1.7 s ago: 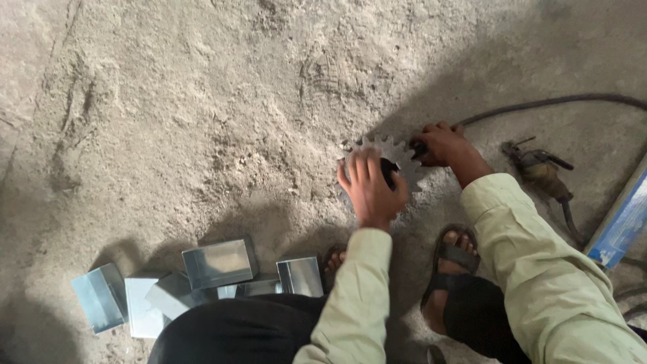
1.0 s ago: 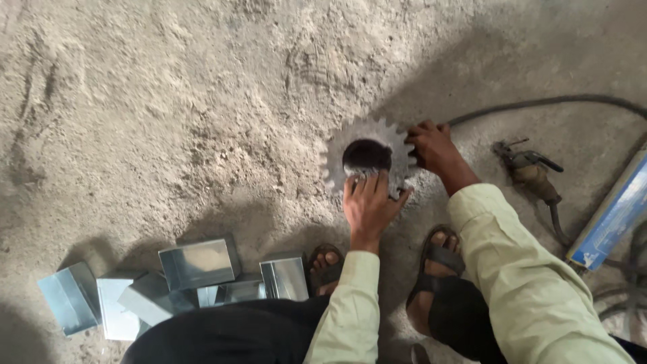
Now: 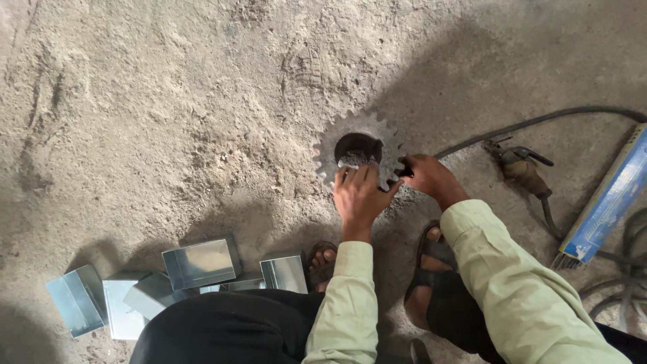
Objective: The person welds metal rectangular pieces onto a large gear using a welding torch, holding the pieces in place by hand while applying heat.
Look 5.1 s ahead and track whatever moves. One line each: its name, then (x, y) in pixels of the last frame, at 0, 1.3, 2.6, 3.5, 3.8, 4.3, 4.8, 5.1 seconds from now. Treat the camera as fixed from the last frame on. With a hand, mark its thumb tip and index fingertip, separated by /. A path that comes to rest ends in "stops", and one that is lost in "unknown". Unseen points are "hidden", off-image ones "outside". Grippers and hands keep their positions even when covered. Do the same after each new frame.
large metal gear: (358, 152) (365, 192) (328, 158) (355, 210) (368, 242) stops
black ground cable: (526, 123) (545, 111) (514, 128) (551, 184) stops
welding electrode holder: (520, 169) (520, 169) (520, 169) (538, 186) (579, 166) outside outside (609, 287)
left hand: (404, 179)/(373, 164) (383, 176)/(357, 160) (361, 175)/(360, 170) (355, 151)/(356, 144) (333, 150)/(333, 143) (523, 233)/(554, 215) (527, 245)/(533, 254) (461, 217)/(456, 213)
right hand: (403, 178)/(402, 160) (467, 187)/(453, 165) (387, 192)/(395, 180) (516, 182)/(536, 182) (531, 143)/(537, 141) outside outside (642, 221)/(565, 193)

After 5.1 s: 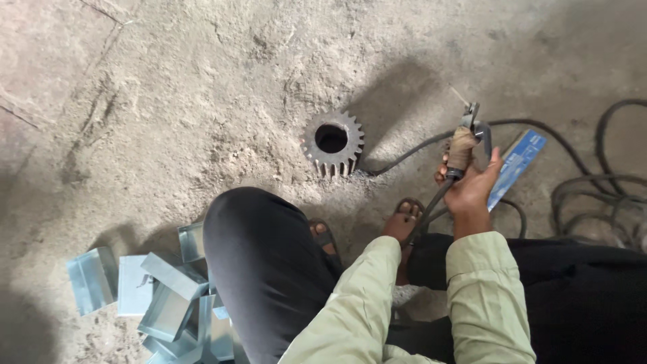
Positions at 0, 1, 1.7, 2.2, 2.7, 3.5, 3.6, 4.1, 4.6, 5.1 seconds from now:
welding electrode holder: (466, 144) (385, 182) (384, 178) (387, 183) (381, 191) (388, 184) (390, 183) (388, 186) (389, 177) (394, 172)
rectangular sheet-metal box: hidden hidden hidden hidden hidden (262, 269) (260, 272) (240, 284) (283, 75) (348, 122)
left hand: (413, 213)/(410, 215) (231, 67)/(262, 67) (236, 59)/(266, 60) (314, 90)/(315, 87) (331, 291)/(338, 262) (238, 288)/(229, 286) (245, 273)/(236, 278) (225, 291)/(213, 293) (270, 77)/(263, 35) (349, 114)/(354, 99)
right hand: (499, 149)/(457, 144) (376, 198)/(394, 189) (374, 199)/(397, 189) (384, 189)/(385, 192) (374, 192)/(392, 185) (360, 180)/(368, 181) (363, 181)/(367, 186) (379, 195)/(389, 183) (374, 188)/(392, 180) (374, 185)/(399, 174)

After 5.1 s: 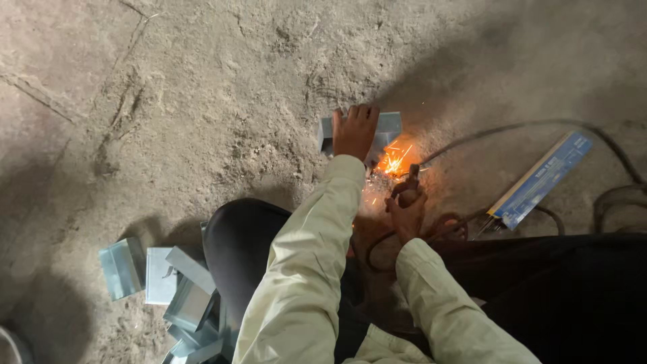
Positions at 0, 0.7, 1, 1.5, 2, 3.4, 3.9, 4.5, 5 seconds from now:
welding electrode holder: (407, 188) (401, 191) (402, 188) (428, 174) (427, 158) (407, 175) (407, 181) (418, 177) (410, 176)
rectangular sheet-metal box: (361, 132) (359, 138) (359, 135) (358, 133) (347, 139) (344, 139) (340, 152) (346, 141) (346, 140)
left hand: (362, 124)/(368, 109) (358, 129)/(356, 126) (355, 120)/(351, 120) (353, 135)/(354, 121) (344, 148)/(344, 133) (348, 165)/(347, 142) (353, 169)/(351, 144) (352, 170)/(351, 145) (348, 174)/(349, 144)
right hand: (390, 198)/(418, 186) (383, 203)/(390, 202) (385, 202)/(390, 199) (415, 172)/(430, 169) (410, 160)/(433, 151) (385, 189)/(409, 178) (388, 192)/(401, 181) (396, 188)/(427, 173) (389, 188)/(414, 172)

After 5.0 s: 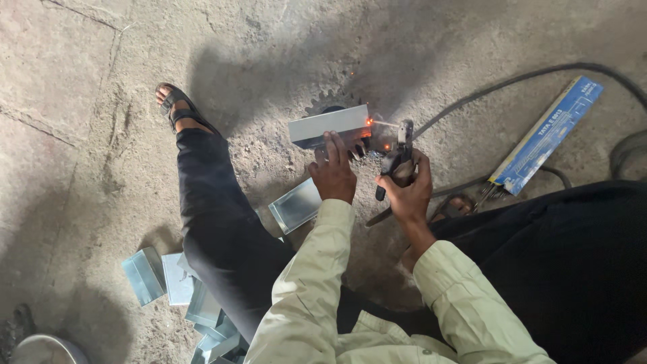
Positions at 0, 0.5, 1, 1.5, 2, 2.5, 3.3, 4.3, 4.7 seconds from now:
welding electrode holder: (400, 159) (410, 155) (419, 151) (421, 155) (421, 157) (394, 172) (385, 174) stops
rectangular sheet-metal box: (330, 127) (329, 126) (329, 125) (330, 126) (319, 140) (326, 138) stops
left hand: (338, 163)/(332, 132) (346, 158)/(331, 131) (339, 159)/(333, 131) (332, 132)/(321, 112) (317, 142)/(314, 112) (313, 142)/(323, 119) (323, 143)/(331, 120) stops
right hand: (379, 175)/(405, 153) (380, 175)/(399, 151) (394, 165)/(427, 147) (398, 168)/(426, 154) (400, 171)/(425, 158) (372, 188)/(406, 162) (365, 191)/(395, 165) (366, 189)/(397, 163) (368, 190)/(390, 166)

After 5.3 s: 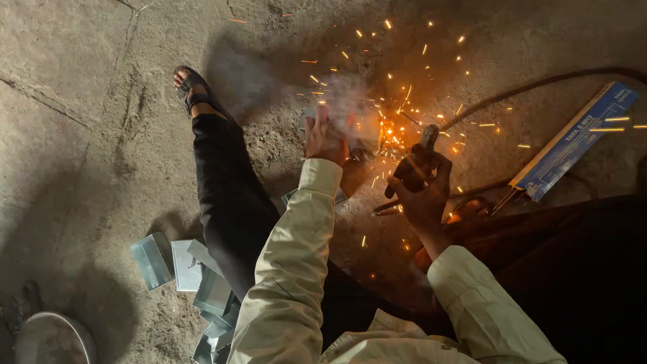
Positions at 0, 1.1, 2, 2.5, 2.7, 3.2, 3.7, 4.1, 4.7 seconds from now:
welding electrode holder: (417, 164) (401, 166) (422, 160) (424, 162) (417, 162) (411, 173) (410, 173) (411, 173) (427, 167)
rectangular sheet-metal box: (344, 129) (338, 130) (343, 119) (347, 135) (341, 117) (350, 122) (351, 118) (352, 115) (355, 113)
left hand: (337, 132)/(353, 111) (334, 135)/(345, 114) (351, 140)/(345, 124) (322, 125)/(323, 120) (337, 126)/(339, 117) (345, 146)/(349, 121) (347, 145)/(342, 121) (347, 140)/(345, 121) (353, 143)/(348, 117)
right hand: (389, 178)/(422, 152) (381, 183)/(412, 157) (395, 173)/(430, 154) (399, 176)/(433, 161) (393, 174)/(428, 152) (388, 185)/(425, 162) (389, 186)/(423, 165) (390, 185)/(415, 158) (401, 179)/(435, 160)

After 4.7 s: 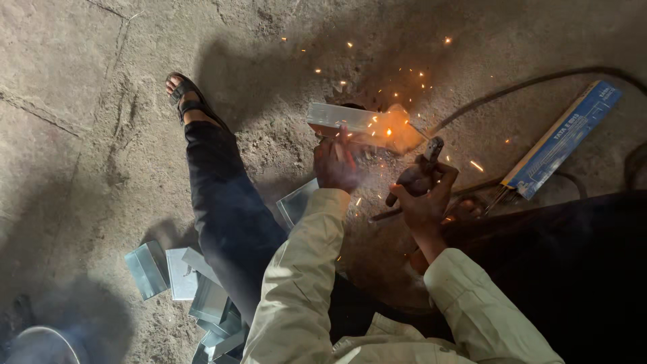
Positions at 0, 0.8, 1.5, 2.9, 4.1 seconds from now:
welding electrode holder: (420, 174) (438, 166) (393, 170) stops
rectangular sheet-metal box: (349, 122) (340, 133) (336, 147) (345, 146) (343, 146)
left hand: (347, 151)/(342, 126) (335, 130)/(329, 125) (335, 140)/(340, 132) (343, 142)/(346, 133) (340, 139)/(344, 132)
right hand: (394, 186)/(427, 167) (412, 176)/(448, 159) (372, 187)/(404, 158) (380, 188)/(411, 158) (373, 191)/(398, 157)

